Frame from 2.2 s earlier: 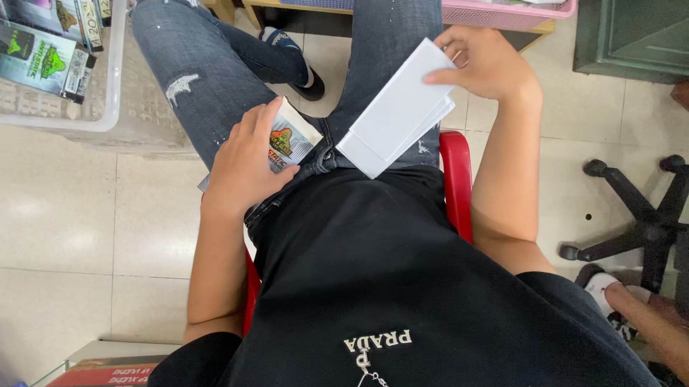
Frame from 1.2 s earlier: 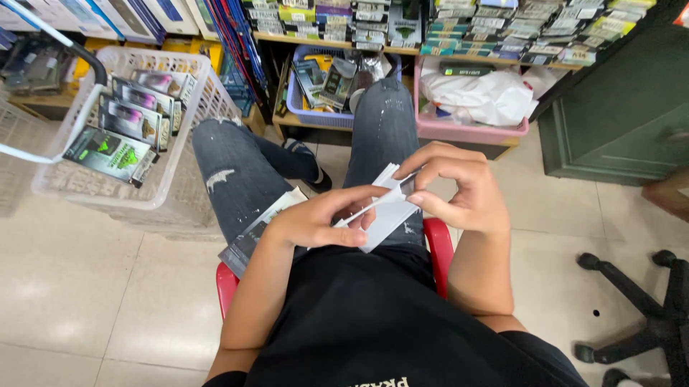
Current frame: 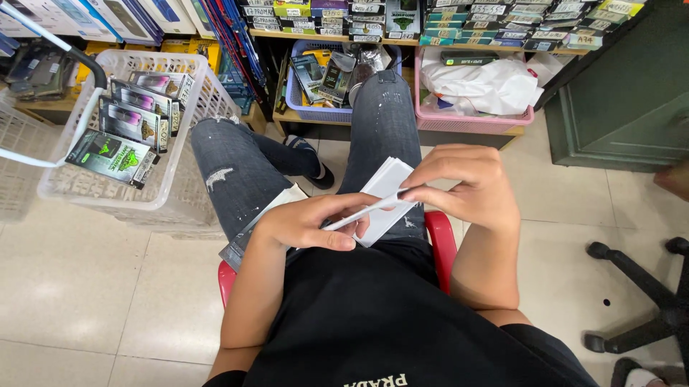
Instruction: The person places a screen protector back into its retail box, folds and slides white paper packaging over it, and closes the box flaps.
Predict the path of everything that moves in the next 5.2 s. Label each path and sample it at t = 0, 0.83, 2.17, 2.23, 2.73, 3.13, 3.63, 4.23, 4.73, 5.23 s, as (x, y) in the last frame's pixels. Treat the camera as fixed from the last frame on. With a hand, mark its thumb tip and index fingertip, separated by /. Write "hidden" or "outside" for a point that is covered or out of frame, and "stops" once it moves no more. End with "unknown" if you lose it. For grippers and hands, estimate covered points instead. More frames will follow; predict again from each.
white paper sleeve: (363, 213) (369, 214) (362, 189) (363, 179) (277, 136) (285, 132) (324, 138) (361, 155) (375, 163) (370, 169)
black screen protector with gold gorilla print: (405, 195) (415, 162) (409, 191) (402, 180) (313, 135) (328, 124) (364, 142) (389, 162) (400, 169) (402, 175)
left hand: (352, 246)/(387, 207) (372, 237)/(403, 210) (359, 167)/(427, 191) (353, 166)/(422, 183) (272, 157)/(345, 135) (284, 151)/(344, 152) (317, 161)/(373, 155) (354, 170)/(400, 198) (362, 178)/(411, 195) (362, 187)/(401, 207)
right hand: (404, 194)/(411, 180) (449, 134)/(457, 132) (486, 127)/(452, 111) (490, 119)/(450, 95) (343, 267)/(308, 224) (359, 261)/(314, 204) (399, 237)/(339, 181) (439, 186)/(382, 127) (465, 143)/(442, 63) (439, 144)/(440, 139)

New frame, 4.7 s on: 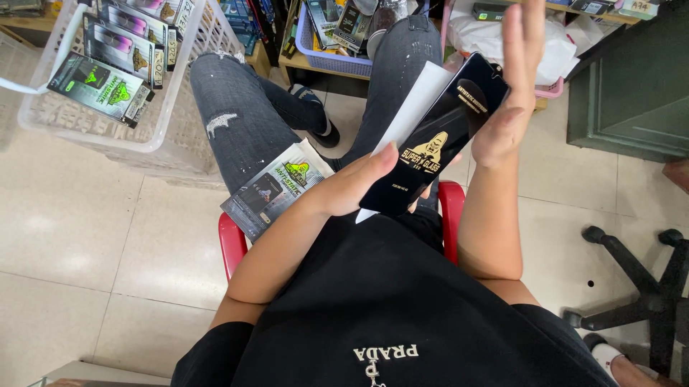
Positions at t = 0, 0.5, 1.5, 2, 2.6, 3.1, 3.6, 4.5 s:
white paper sleeve: (404, 127) (399, 133) (386, 152) (372, 170) (376, 159) (355, 145) (346, 151) (360, 133)
black screen protector with gold gorilla print: (434, 138) (432, 144) (538, 130) (518, 123) (499, 113) (424, 102) (388, 116) hidden
left hand: (389, 144)/(436, 168) (390, 154)/(425, 179) (394, 154)/(400, 116) (397, 154)/(404, 132) (394, 140)/(395, 127) (375, 122)/(374, 107) (376, 143)/(366, 134) (362, 133)/(353, 97)
right hand: (521, 114)/(508, 11) (479, 113)/(477, 107) (633, 138)/(631, 127) (581, 120)/(635, 89) (546, 105)/(616, 79) (474, 85)/(507, 74) (453, 97)/(468, 85) (401, 117)/(401, 100)

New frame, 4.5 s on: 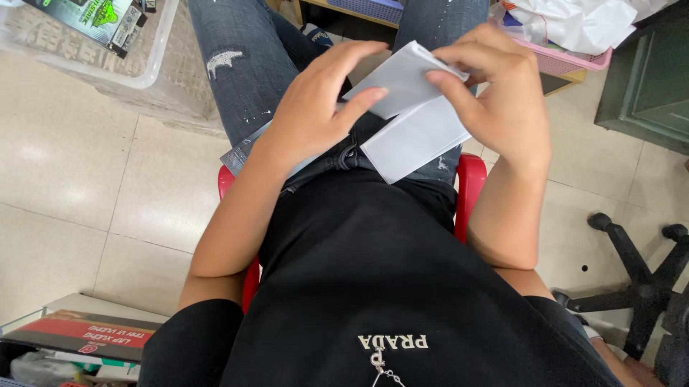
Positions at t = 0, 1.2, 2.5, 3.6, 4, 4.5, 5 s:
silver retail box with gorilla logo: (253, 153) (295, 140) (302, 128) (231, 186) stops
white paper sleeve: (382, 95) (398, 123) hidden hidden hidden hidden hidden
white paper sleeve: hidden hidden (440, 109) (422, 154) (415, 168) (403, 143) (349, 48)
plain black screen protector: hidden hidden hidden (491, 126) (525, 111) (566, 93) (606, 75)
left hand: (385, 94)/(379, 49) (319, 160)/(312, 98) (331, 151)/(310, 79) (419, 205)/(459, 147) (399, 219)/(432, 159) (394, 182)/(407, 133) (357, 94)/(378, 78)
right hand: (433, 79)/(436, 58) (456, 125)/(482, 128) (458, 99)/(477, 70) (482, 133)/(511, 120) (476, 157)/(495, 135) (452, 139)/(460, 122) outside

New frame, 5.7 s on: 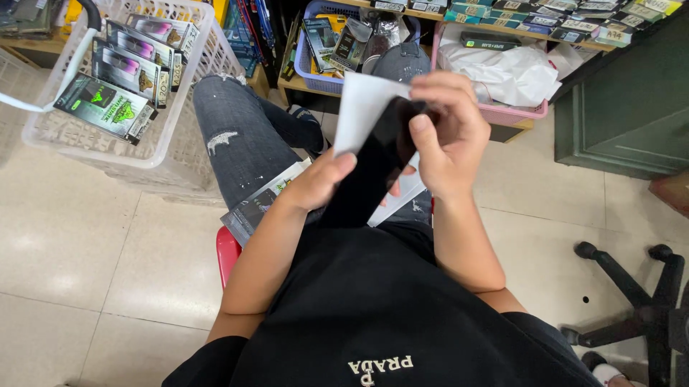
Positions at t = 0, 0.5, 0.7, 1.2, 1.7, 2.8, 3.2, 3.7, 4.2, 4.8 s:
white paper sleeve: (364, 120) (244, 68) (240, 69) (302, 83) (360, 101) (371, 103) (370, 109) (360, 129) (360, 154) (346, 149)
plain black screen protector: (375, 167) (300, 105) (301, 105) (349, 123) (379, 145) (386, 145) (392, 144) (452, 100) (498, 108) (430, 107)
left hand: (346, 155)/(400, 159) (254, 103)/(332, 93) (256, 102)/(333, 93) (307, 114)/(359, 120) (351, 128)/(406, 138) (366, 127)/(412, 135) (360, 140)/(379, 148) (362, 125)/(363, 113) (375, 154)/(374, 123) (365, 135)/(362, 126)
right hand: (414, 115)/(416, 99) (308, 246)/(289, 202) (311, 244)/(292, 200) (364, 221)/(333, 151) (449, 152)/(418, 67) (435, 112)/(410, 49) (416, 121)/(421, 93) (493, 94)/(513, 79) (554, 116)/(610, 84) (468, 107)/(517, 98)

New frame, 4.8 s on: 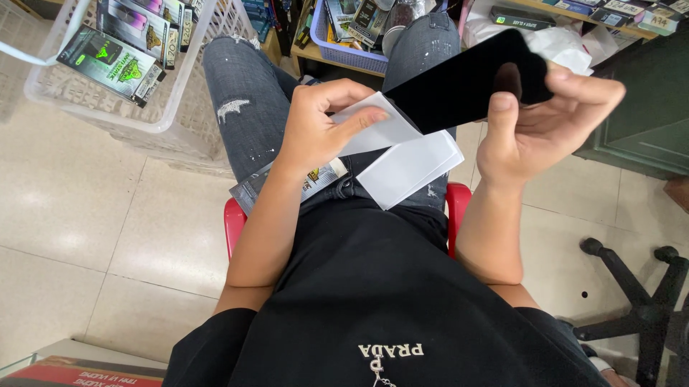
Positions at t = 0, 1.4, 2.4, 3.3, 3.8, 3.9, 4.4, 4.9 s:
silver retail box with gorilla logo: (296, 185) (296, 185) (296, 185) (303, 168) (315, 173) (315, 169) (318, 170) (326, 168)
white paper sleeve: (361, 129) (342, 122) (364, 137) (381, 137) (370, 137) (362, 140) (350, 154) hidden
plain black screen protector: (458, 88) (386, 107) (414, 126) hidden hidden hidden hidden hidden
left hand: (382, 115)/(380, 105) (371, 110)/(359, 94) (382, 131)/(380, 115) (317, 195)/(317, 141) (325, 197)/(336, 133) (327, 192)/(331, 124) (331, 193)/(333, 119) (341, 192)/(338, 124)
right hand: (500, 90)/(556, 84) (399, 127)/(404, 112) (391, 142)/(394, 129) (398, 145)/(407, 123) (378, 147)/(377, 121) (366, 157)/(367, 128) (374, 150)/(377, 140) (355, 177)/(352, 156)

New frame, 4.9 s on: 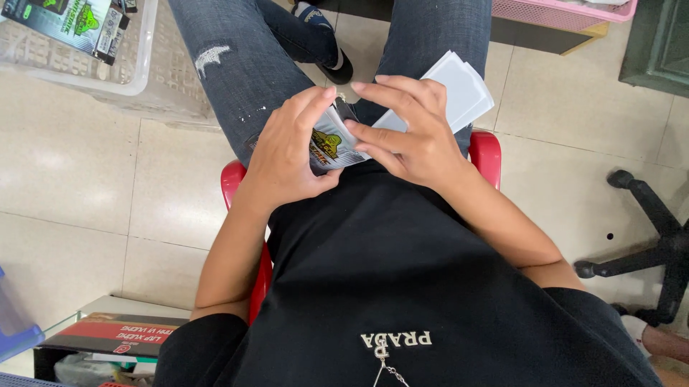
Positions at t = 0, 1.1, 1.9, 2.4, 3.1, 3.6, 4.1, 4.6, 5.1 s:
silver retail box with gorilla logo: (319, 145) (302, 135) (247, 187) stops
white paper sleeve: (436, 99) (420, 112) (438, 116) (407, 182) (399, 190) (406, 157) (392, 106) (389, 112) (241, 6)
plain black screen protector: hidden hidden hidden (457, 141) (454, 162) (537, 134) (631, 103) (422, 119) (325, 53)
left hand: (341, 167)/(328, 91) (318, 161)/(317, 76) (386, 177)/(405, 77) (410, 211)/(456, 135) (392, 218)/(434, 147) (395, 188)/(429, 129) (388, 141)/(421, 107) (383, 123)/(447, 97) (247, 47)/(368, 34)
right hand: (355, 151)/(350, 127) (423, 102)/(436, 42) (491, 56)/(496, 32) (479, 151)/(488, 139) (467, 173)/(474, 152) (467, 130)/(464, 116) outside (496, 41)/(492, 39) (374, 201)/(331, 156)

